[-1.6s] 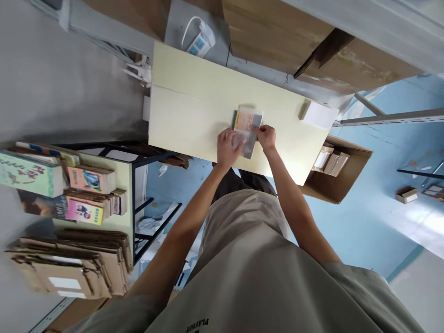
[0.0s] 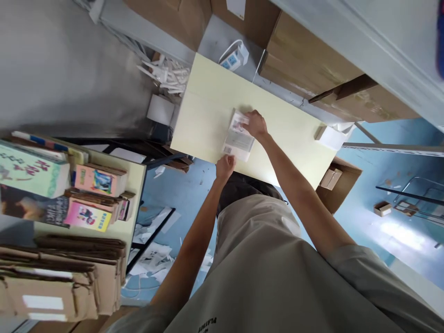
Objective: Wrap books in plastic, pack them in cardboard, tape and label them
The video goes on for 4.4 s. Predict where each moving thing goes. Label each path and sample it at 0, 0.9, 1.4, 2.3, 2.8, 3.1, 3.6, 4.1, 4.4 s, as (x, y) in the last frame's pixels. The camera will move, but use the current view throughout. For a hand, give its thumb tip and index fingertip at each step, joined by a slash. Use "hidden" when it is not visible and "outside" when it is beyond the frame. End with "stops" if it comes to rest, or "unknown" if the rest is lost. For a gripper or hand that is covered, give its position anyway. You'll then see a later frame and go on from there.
yellow and black utility knife: hidden outside outside (259, 126) (236, 126) (232, 124) (231, 124) (230, 131) (228, 140)
right hand: (242, 125)/(244, 118) (240, 137)/(243, 124) outside (257, 135)/(262, 126) (232, 136)/(238, 126) (231, 133)/(236, 123) (230, 132)/(236, 122) (230, 140)/(234, 128) (228, 149)/(232, 137)

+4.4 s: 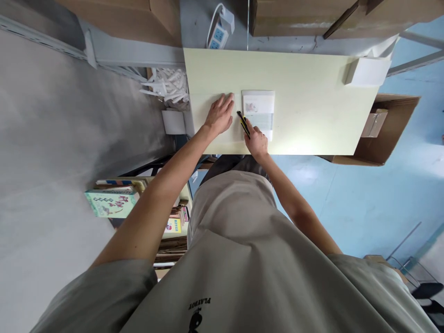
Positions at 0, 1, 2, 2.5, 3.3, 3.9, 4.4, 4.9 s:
book in translucent plastic wrap: (259, 115) (259, 115) (259, 115) (259, 115) (262, 115) (276, 118) (319, 96) (312, 93)
yellow and black utility knife: (243, 124) (245, 150) hidden outside stops
left hand: (238, 118)/(237, 101) (241, 118)/(240, 99) outside (250, 100)/(245, 83) (257, 133)/(254, 123) (268, 133)/(269, 125) (294, 96)/(285, 105) (304, 99)/(281, 114)
right hand: (247, 133)/(246, 119) (251, 156)/(245, 148) outside outside (274, 118)/(274, 116) (269, 121)/(273, 120) (333, 105)/(312, 105) (327, 94)/(312, 90)

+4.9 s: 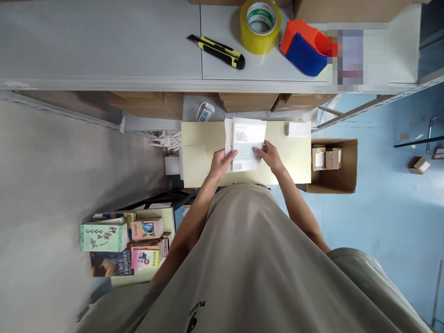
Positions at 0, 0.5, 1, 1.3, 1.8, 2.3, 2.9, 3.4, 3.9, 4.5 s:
book in translucent plastic wrap: (246, 145) (245, 138) (240, 145) (237, 146) (240, 136) (234, 140) (215, 150) (199, 155) (197, 144) (199, 146)
left hand: (240, 149)/(233, 157) (240, 155)/(241, 147) (229, 147)/(224, 143) (225, 149)/(223, 152) (246, 162)/(231, 137) (240, 151)/(234, 139) (201, 153)/(206, 151) (193, 157)/(195, 152) (188, 147)/(189, 144) (184, 221)/(190, 209)

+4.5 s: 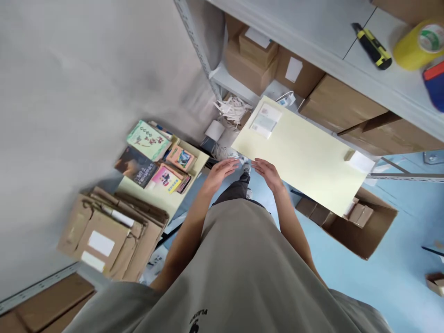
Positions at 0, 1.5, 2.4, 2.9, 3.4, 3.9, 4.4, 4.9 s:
narrow brown cardboard box: hidden (120, 259) (95, 252) (255, 206) (291, 170) (301, 149) (307, 150) (309, 150)
left hand: (236, 163)/(237, 160) (106, 252)/(112, 241) (12, 287)/(64, 263) (209, 189)/(214, 186) unknown
right hand: (255, 159)/(254, 160) (120, 266)/(127, 254) (182, 236)/(186, 213) (292, 221)/(293, 208) (313, 190)/(314, 193) (308, 166)/(308, 164) (320, 168)/(315, 170) (332, 161)/(321, 160)

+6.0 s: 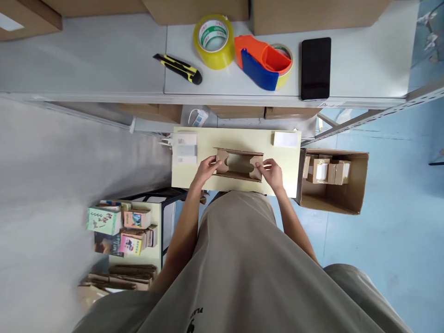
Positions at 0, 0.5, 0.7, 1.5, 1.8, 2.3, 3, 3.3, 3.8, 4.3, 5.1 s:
narrow brown cardboard box: (239, 165) (248, 165) (248, 165) (231, 167) (222, 163) (216, 165) (218, 168) (221, 167) (223, 165) (226, 168) (230, 170)
left hand: (224, 161)/(221, 159) (253, 98)/(257, 90) (295, 75)/(302, 71) (214, 159)/(215, 159) (206, 159)/(208, 156) (202, 179)/(204, 166) (204, 166)/(206, 156) (204, 165)/(208, 159) (205, 162)/(206, 160) (205, 164)/(207, 162) (211, 166)/(211, 165)
right hand: (255, 161)/(262, 165) (309, 88)/(308, 73) (305, 59)/(308, 48) (251, 158)/(253, 158) (238, 160)/(246, 156) (232, 180)/(242, 163) (238, 167)/(243, 159) (238, 168)/(243, 167) (240, 166)/(241, 163) (242, 167)/(244, 164) (244, 169)/(247, 167)

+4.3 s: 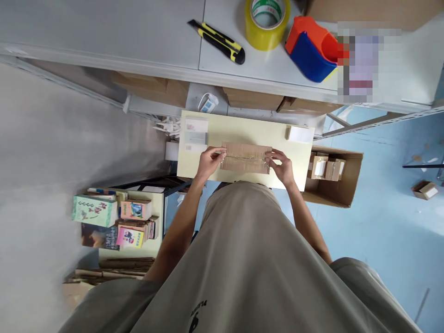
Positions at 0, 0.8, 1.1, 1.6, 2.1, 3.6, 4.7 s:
orange and blue tape dispenser: (314, 49) (314, 49) (314, 49) (311, 49) (267, 141) (232, 182) (240, 159)
left hand: (226, 153)/(225, 151) (231, 155)/(229, 155) (238, 137)/(235, 132) (297, 100)/(296, 90) (253, 163)/(250, 158) (216, 173)/(217, 173) (232, 157)/(230, 158)
right hand: (265, 158)/(264, 156) (267, 160)/(266, 159) (282, 146)/(282, 137) (301, 53)/(308, 54) (256, 156)/(263, 150) (222, 185)/(245, 189) (234, 162)/(250, 166)

